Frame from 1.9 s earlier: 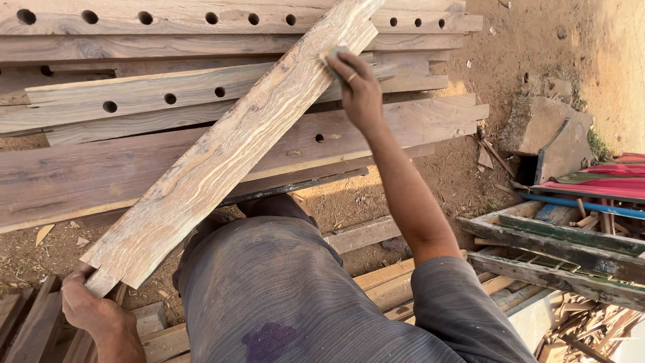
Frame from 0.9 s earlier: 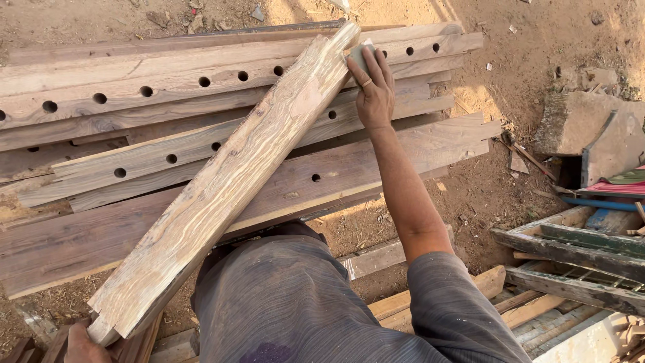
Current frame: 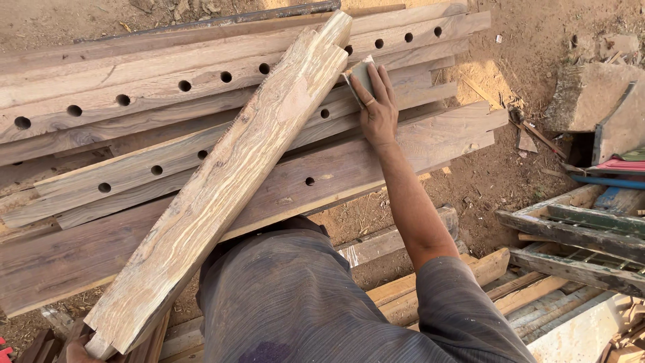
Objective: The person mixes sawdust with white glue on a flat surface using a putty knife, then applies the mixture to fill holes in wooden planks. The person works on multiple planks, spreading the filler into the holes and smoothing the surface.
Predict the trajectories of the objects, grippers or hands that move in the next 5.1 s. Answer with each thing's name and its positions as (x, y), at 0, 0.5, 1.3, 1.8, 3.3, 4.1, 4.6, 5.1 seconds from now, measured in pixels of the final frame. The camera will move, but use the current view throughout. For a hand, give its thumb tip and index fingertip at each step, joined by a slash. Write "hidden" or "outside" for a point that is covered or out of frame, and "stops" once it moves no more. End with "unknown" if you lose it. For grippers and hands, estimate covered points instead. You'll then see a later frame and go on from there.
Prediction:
short pale wooden plank with drilled holes: (224, 182) (222, 179) (227, 184) (229, 183) (220, 197) (232, 215) (233, 215) (242, 208)
small flat putty scraper: (361, 75) (377, 64) (355, 59) (362, 77) (340, 206) (331, 219) (348, 221) (276, 248)
left hand: (92, 328)/(91, 322) (92, 329)/(92, 324) (96, 331)/(95, 329) (103, 334)/(99, 328) (85, 347)/(79, 330) (68, 316)/(75, 314) (29, 306)/(32, 292) (48, 290)/(56, 288)
right hand: (365, 93)/(349, 73) (377, 80)/(363, 58) (363, 73)/(354, 56) (364, 91)/(360, 70) (335, 215)/(331, 196) (333, 226)/(329, 202) (349, 232)/(350, 205) (276, 254)/(266, 239)

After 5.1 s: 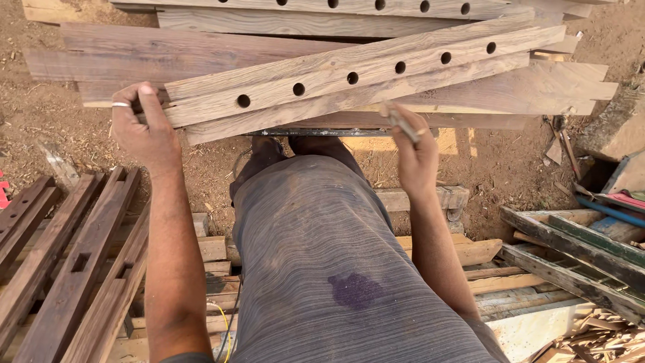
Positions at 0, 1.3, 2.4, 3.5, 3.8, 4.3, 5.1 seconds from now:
short pale wooden plank with drilled holes: (359, 78) (338, 80) (325, 86) (343, 81) stops
small flat putty scraper: (401, 122) (362, 74) (274, 117) (428, 56) (390, 83) (374, 77) (400, 87)
right hand: (398, 129)/(393, 109) (372, 81)/(359, 67) (299, 128)/(263, 109) (427, 69)/(419, 59) (403, 91)/(386, 71) (394, 88)/(367, 66) (418, 84)/(392, 80)

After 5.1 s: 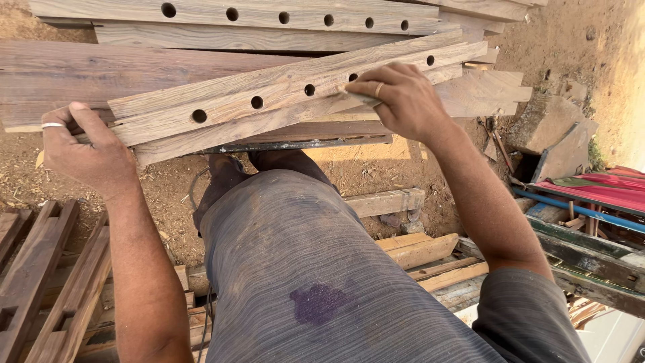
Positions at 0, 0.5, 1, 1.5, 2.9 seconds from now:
small flat putty scraper: (358, 96) (378, 92) (378, 78) (401, 81) (440, 60)
left hand: (75, 113)/(90, 118) (78, 113)/(91, 118) (76, 113)/(91, 117) (75, 115)/(89, 118) (65, 112)/(77, 112)
right hand: (374, 93)/(350, 89) (393, 94)/(373, 84) (398, 88)/(374, 70) (414, 83)/(390, 74) (457, 66)/(435, 56)

